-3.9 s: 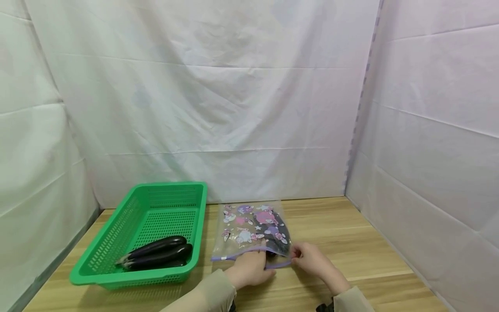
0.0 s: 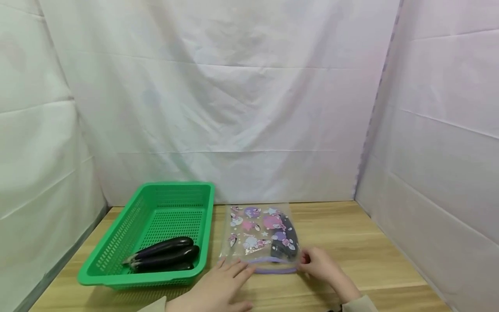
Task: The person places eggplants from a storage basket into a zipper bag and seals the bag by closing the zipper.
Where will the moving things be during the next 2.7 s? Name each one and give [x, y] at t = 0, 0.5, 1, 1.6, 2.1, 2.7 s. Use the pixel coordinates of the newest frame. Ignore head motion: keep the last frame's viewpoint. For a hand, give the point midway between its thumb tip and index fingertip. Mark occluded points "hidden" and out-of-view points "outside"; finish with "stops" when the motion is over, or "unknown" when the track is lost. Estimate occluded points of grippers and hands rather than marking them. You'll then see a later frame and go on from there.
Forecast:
left hand: [255, 288] [244, 281] [220, 258] [198, 225] [190, 229] [178, 245]

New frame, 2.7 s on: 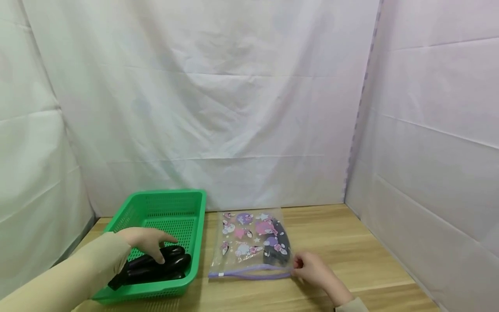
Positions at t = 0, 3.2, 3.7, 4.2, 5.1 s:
dark purple eggplant: [156, 256] [164, 236] [168, 230] stops
left hand: [169, 254] [169, 236] [174, 228] [175, 228] [172, 232]

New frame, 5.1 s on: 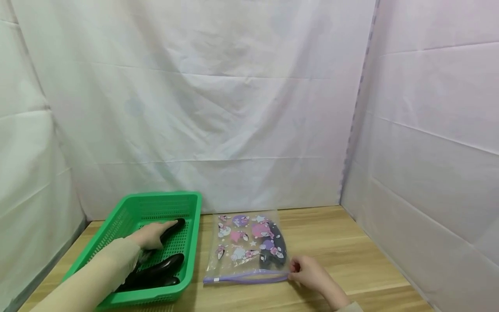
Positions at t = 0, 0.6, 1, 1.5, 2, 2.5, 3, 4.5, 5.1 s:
dark purple eggplant: [162, 237] [161, 236] [163, 234] [163, 231] [164, 230] stops
left hand: [167, 236] [165, 236] [168, 233] [168, 230] [168, 229] [167, 227] [168, 225] [167, 222] [172, 224]

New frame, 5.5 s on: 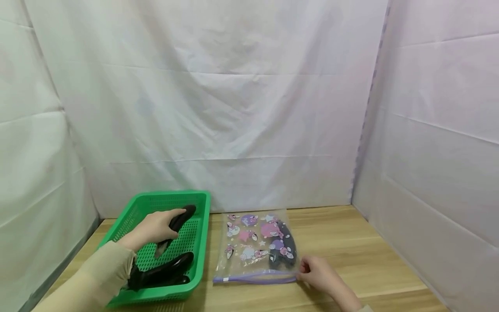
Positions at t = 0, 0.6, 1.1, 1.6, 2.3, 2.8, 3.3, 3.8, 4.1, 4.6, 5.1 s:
dark purple eggplant: [175, 226] [177, 227] [180, 228] [182, 228] [187, 230] [192, 228] [195, 230] [203, 232] [209, 232] [216, 236] [225, 242]
left hand: [180, 225] [183, 225] [186, 227] [190, 226] [195, 227] [199, 226] [203, 227] [213, 228] [219, 229] [225, 234] [234, 240]

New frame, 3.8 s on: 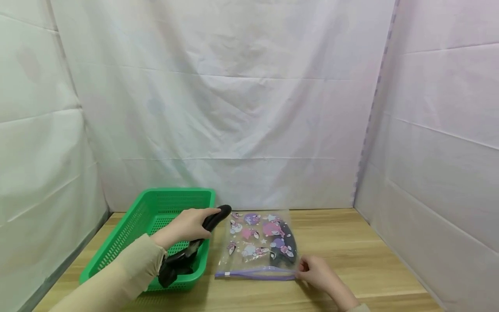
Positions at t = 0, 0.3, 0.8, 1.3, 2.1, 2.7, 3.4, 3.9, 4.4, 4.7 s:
dark purple eggplant: [207, 227] [212, 227] [219, 232] [227, 238] [240, 258] [250, 275] [256, 288] [254, 289] [248, 284] [249, 280]
left hand: [215, 223] [221, 225] [227, 230] [236, 236] [248, 257] [260, 278] [265, 295] [262, 296] [255, 289] [253, 286]

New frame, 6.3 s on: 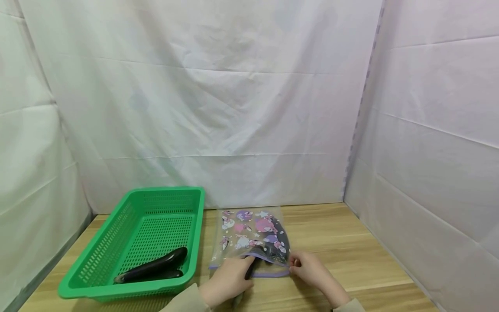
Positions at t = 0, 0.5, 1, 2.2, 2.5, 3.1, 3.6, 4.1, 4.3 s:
dark purple eggplant: [250, 269] [251, 267] [252, 267] [254, 262] [255, 259] [259, 253] [260, 249] [263, 244] [265, 243]
left hand: [254, 276] [254, 276] [257, 281] [257, 275] [261, 272] [264, 262] [265, 257] [267, 253] [269, 253]

